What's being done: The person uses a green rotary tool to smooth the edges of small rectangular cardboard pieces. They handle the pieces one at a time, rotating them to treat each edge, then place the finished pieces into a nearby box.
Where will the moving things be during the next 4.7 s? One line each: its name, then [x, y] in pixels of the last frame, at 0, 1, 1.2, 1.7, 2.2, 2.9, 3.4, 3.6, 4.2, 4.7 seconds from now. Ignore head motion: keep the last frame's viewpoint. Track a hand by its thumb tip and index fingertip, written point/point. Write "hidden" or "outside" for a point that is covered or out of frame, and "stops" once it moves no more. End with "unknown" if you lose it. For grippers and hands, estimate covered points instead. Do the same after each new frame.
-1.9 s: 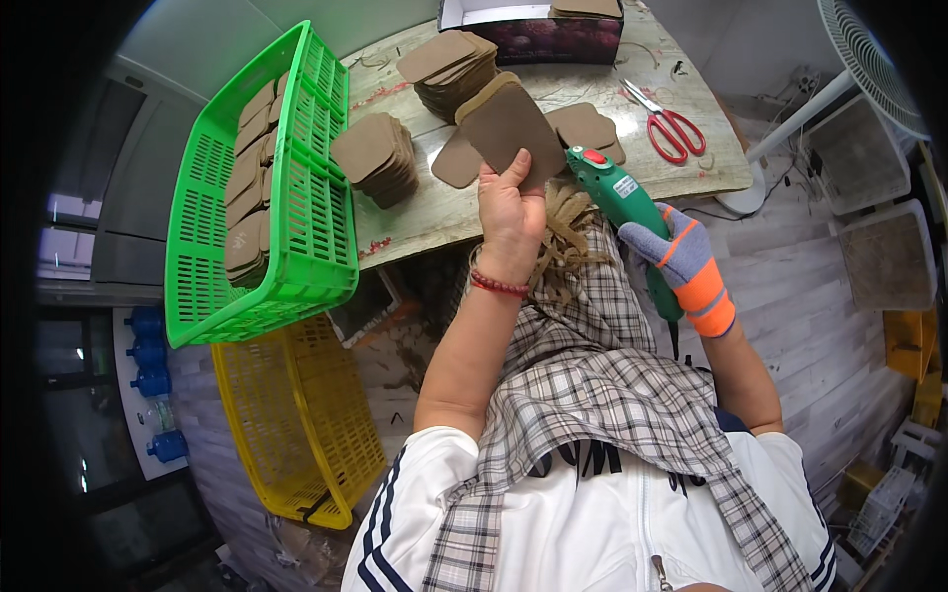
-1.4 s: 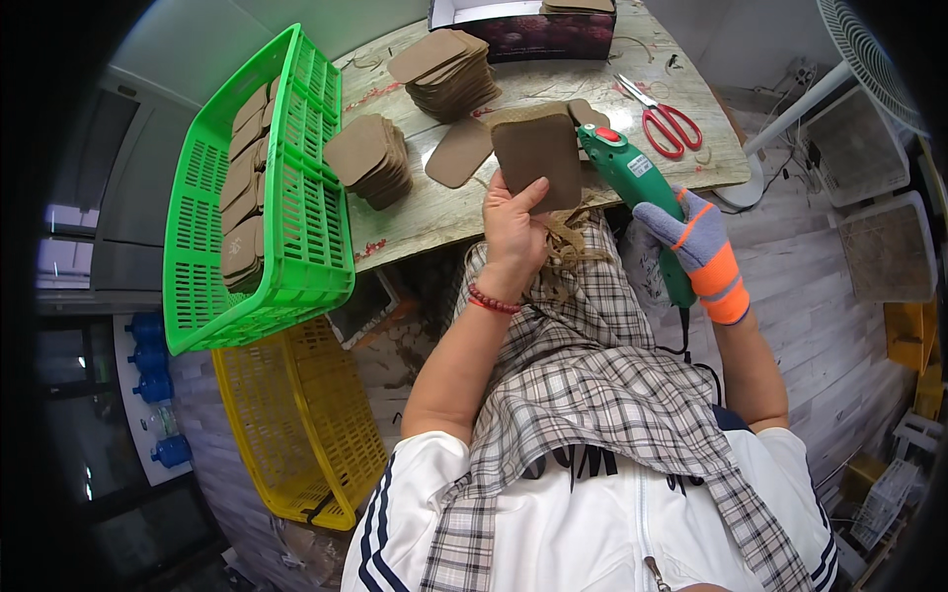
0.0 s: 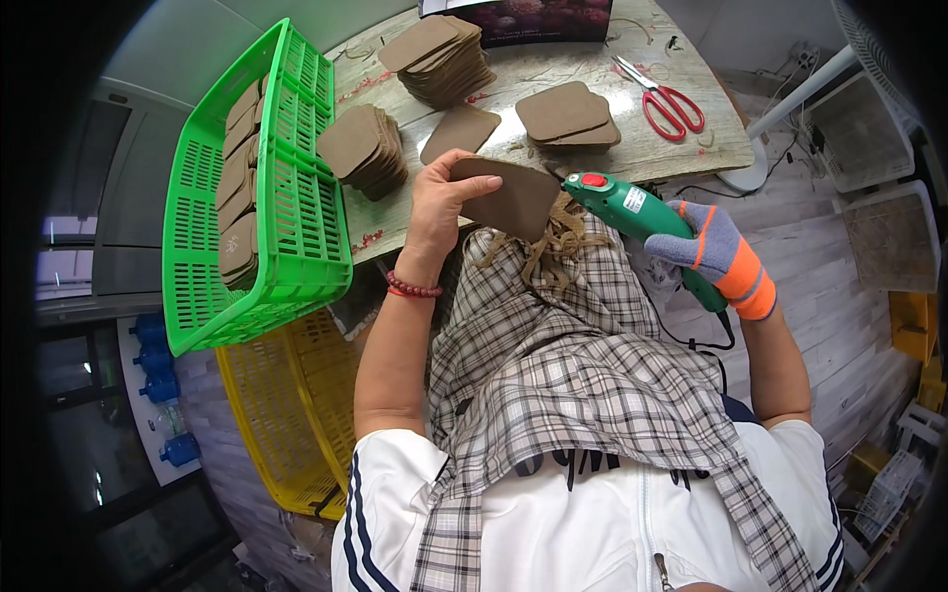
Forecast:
green electric cutter: [640, 216] [616, 208] [635, 227] [618, 220] [694, 199] [627, 210] [603, 195] [604, 192] [631, 169] [651, 205]
brown cardboard piece: [508, 197] [529, 226] [495, 204] [521, 210] [552, 105] stops
brown cardboard piece: [459, 133] [459, 133] [459, 133] [459, 133] [459, 133] [445, 142] [435, 122] [452, 124] [512, 146] [536, 185]
left hand: [498, 181]/[488, 164] [521, 214]/[524, 151] [486, 191]/[472, 131] [513, 195]/[505, 138] [511, 100]/[491, 77] [464, 152]/[446, 147] [471, 133]/[458, 121] [484, 136]/[470, 123] [531, 170]/[519, 150] [527, 201]/[531, 173]
right hand: [647, 245]/[648, 228] [623, 240]/[624, 220] [640, 257]/[645, 234] [623, 252]/[630, 228] [691, 225]/[695, 218] [622, 232]/[633, 216] [598, 222]/[608, 210] [599, 222]/[610, 209] [628, 196]/[637, 188] [657, 236]/[662, 221]

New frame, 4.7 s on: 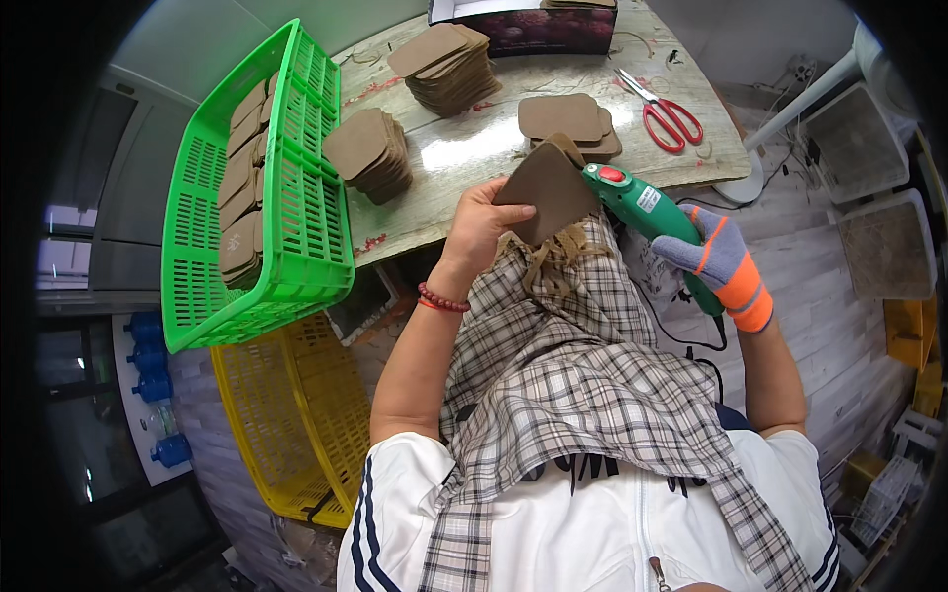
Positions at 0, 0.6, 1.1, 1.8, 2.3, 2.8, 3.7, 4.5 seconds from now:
green electric cutter: [652, 215] [644, 225] [626, 236] [681, 205] [672, 212] [655, 212] [565, 173] [586, 170]
brown cardboard piece: [545, 191] [507, 204] [522, 223] [500, 155] [565, 116] stops
brown cardboard piece: [354, 144] [354, 144] [354, 144] [354, 144] [354, 144] [400, 126] [410, 97] [468, 133]
stack of brown cardboard pieces: [369, 157] [369, 157] [369, 157] [369, 157] [369, 157] [412, 139] [397, 146] [397, 146]
left hand: [531, 209]/[535, 182] [494, 194]/[485, 178] [516, 208]/[515, 195] [479, 141]/[477, 128] [361, 142]/[327, 144] [397, 139]/[376, 117] [422, 114]/[416, 100] [478, 160]/[465, 142]
right hand: [657, 244]/[662, 230] [652, 253]/[656, 242] [634, 265]/[637, 247] [684, 230]/[682, 222] [676, 237]/[678, 225] [659, 240]/[663, 226] [558, 208]/[580, 188] [572, 206]/[594, 186]

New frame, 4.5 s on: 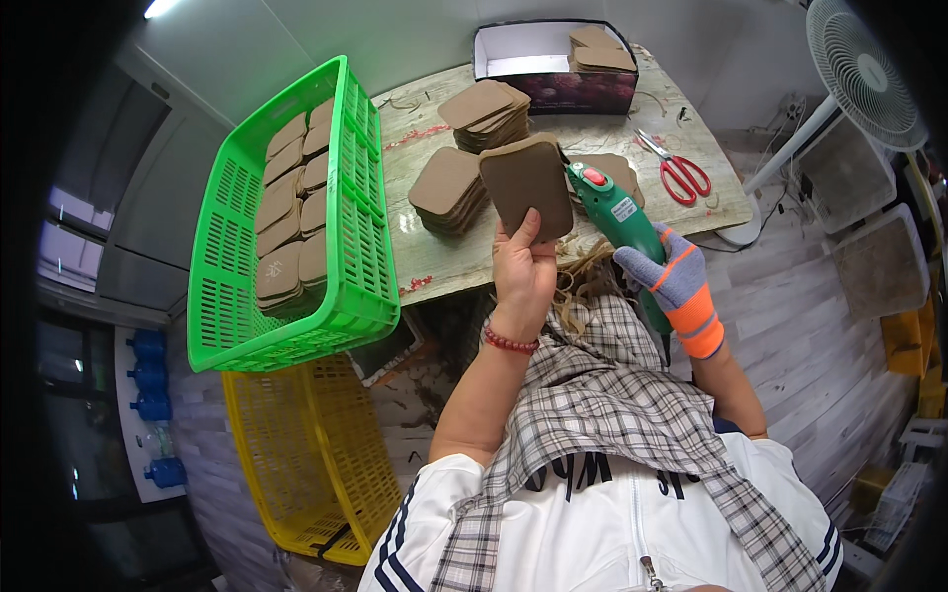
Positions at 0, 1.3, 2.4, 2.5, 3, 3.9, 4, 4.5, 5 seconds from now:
green electric cutter: [625, 223] [605, 284] [611, 280] [609, 284] [605, 284] [620, 269] [622, 267] [607, 269] [610, 256]
brown cardboard piece: [527, 188] [478, 275] [491, 279] [473, 269] [480, 262] [563, 173] [590, 172] [597, 175] [597, 175]
left hand: [531, 212]/[518, 195] [463, 262]/[455, 244] [477, 263]/[467, 226] [455, 253]/[443, 232] [459, 248]/[445, 229] [530, 168]/[531, 159] [546, 162]/[536, 147] [441, 192]/[414, 180] [451, 182]/[435, 171]
right hand: [616, 254]/[629, 237] [611, 315]/[613, 291] [616, 309]/[618, 286] [612, 313]/[615, 287] [610, 314]/[614, 287] [622, 307]/[632, 269] [624, 306]/[633, 269] [610, 303]/[619, 272] [608, 288]/[618, 265]

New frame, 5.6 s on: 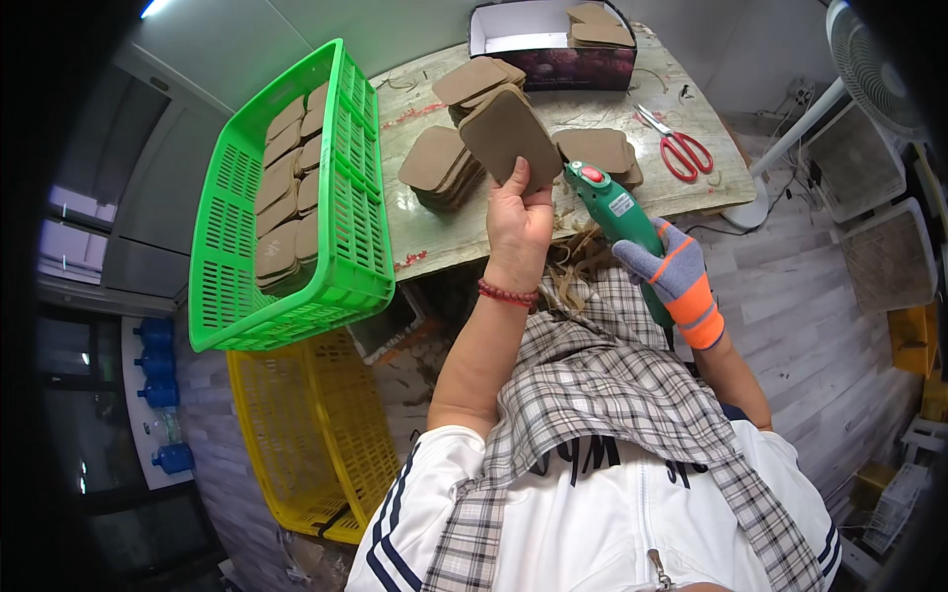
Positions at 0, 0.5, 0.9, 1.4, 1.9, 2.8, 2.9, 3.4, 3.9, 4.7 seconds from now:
green electric cutter: [622, 218] [637, 207] [627, 232] [611, 233] [594, 253] [623, 235] [629, 235] [614, 235] [606, 227] [621, 217]
brown cardboard piece: [511, 139] [541, 181] [510, 190] [511, 231] [470, 230] [516, 194] [543, 159] [586, 139] stops
brown cardboard piece: [432, 157] [432, 157] [432, 157] [432, 157] [432, 157] [432, 157] [432, 157] [440, 157] [427, 149] [511, 153]
left hand: [519, 159]/[505, 143] [544, 202]/[533, 184] [497, 208]/[496, 187] [496, 237]/[498, 215] [463, 211]/[456, 196] [503, 176]/[491, 145] [526, 149]/[513, 124] [436, 168]/[402, 156] [431, 159]/[417, 151] [521, 171]/[506, 152]
right hand: [616, 247]/[627, 233] [628, 235]/[639, 223] [624, 261]/[631, 243] [611, 264]/[616, 248] [599, 282]/[603, 258] [623, 270]/[628, 238] [627, 270]/[633, 239] [614, 267]/[621, 239] [604, 257]/[616, 237] [615, 246]/[624, 231]

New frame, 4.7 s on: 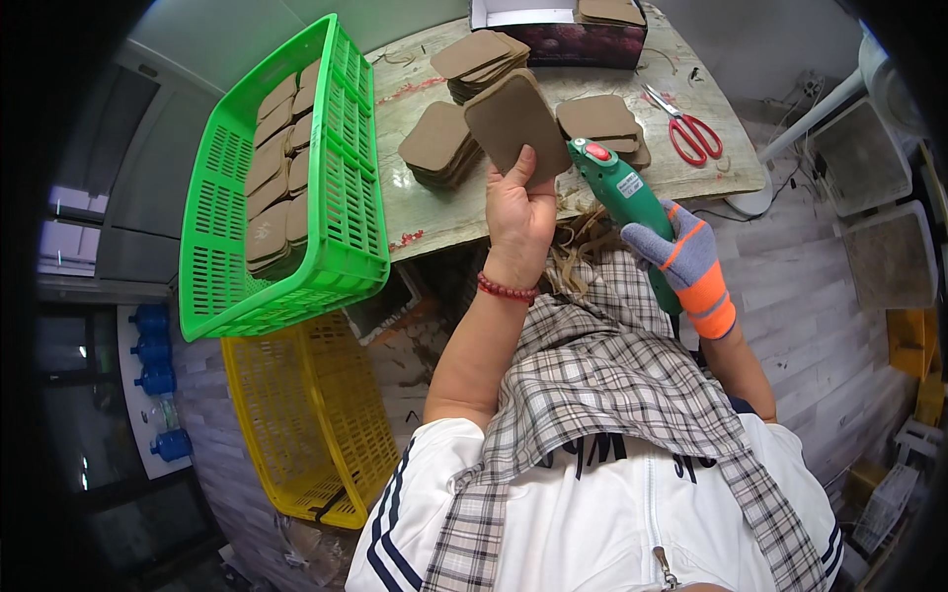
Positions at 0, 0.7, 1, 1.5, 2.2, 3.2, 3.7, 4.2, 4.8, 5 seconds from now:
green electric cutter: [631, 200] [637, 210] [622, 209] [613, 221] [595, 235] [649, 206] [621, 208] [617, 203] [640, 193] [650, 183]
brown cardboard piece: [517, 129] [516, 165] [518, 190] [476, 207] [494, 231] [600, 117] stops
brown cardboard piece: [434, 135] [434, 135] [434, 135] [434, 135] [434, 135] [434, 135] [446, 130] [454, 118] [531, 111] [553, 131]
left hand: [526, 148]/[510, 128] [501, 184]/[500, 158] [501, 203]/[506, 176] [466, 201]/[451, 182] [495, 216]/[491, 194] [459, 118]/[427, 90] [445, 142]/[415, 126] [458, 131]/[442, 123] [536, 135]/[519, 114] [556, 155]/[541, 133]
right hand: [625, 231]/[633, 215] [639, 244]/[644, 227] [622, 244]/[631, 230] [616, 252]/[620, 236] [601, 269]/[604, 243] [648, 239]/[652, 221] [618, 240]/[626, 221] [610, 235]/[621, 215] [636, 221]/[643, 214] [645, 211]/[651, 206]

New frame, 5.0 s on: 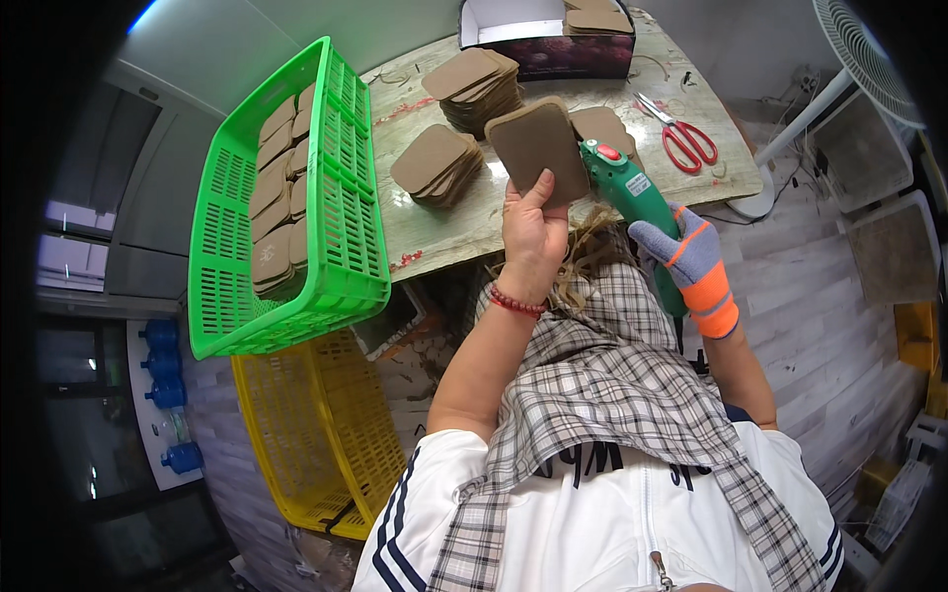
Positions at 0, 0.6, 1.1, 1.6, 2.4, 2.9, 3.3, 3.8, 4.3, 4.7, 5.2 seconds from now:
green electric cutter: [638, 197] [632, 225] [613, 227] [594, 248] [597, 242] [623, 233] [611, 228] [609, 225] [612, 219] [627, 206] [632, 223]
brown cardboard piece: [536, 152] [510, 185] [502, 227] [457, 227] [510, 275] [587, 131] stops
brown cardboard piece: [428, 157] [428, 157] [428, 157] [428, 157] [428, 157] [428, 157] [432, 154] [437, 151] [482, 144] [521, 165] [504, 188]
left hand: [545, 173]/[531, 151] [497, 200]/[495, 173] [493, 229]/[496, 204] [457, 208]/[450, 195] [516, 247]/[521, 211] [523, 122]/[507, 101] [427, 170]/[399, 153] [445, 166]/[431, 152] [490, 157]/[480, 143] [529, 182]/[514, 162] [493, 204]/[486, 178]
right hand: [633, 226]/[642, 219] [633, 256]/[637, 240] [614, 259]/[619, 242] [599, 276]/[603, 259] [604, 275]/[606, 248] [623, 269]/[628, 240] [610, 262]/[617, 238] [604, 257]/[615, 237] [609, 251]/[618, 237] [622, 236]/[632, 228] [631, 255]/[639, 238]

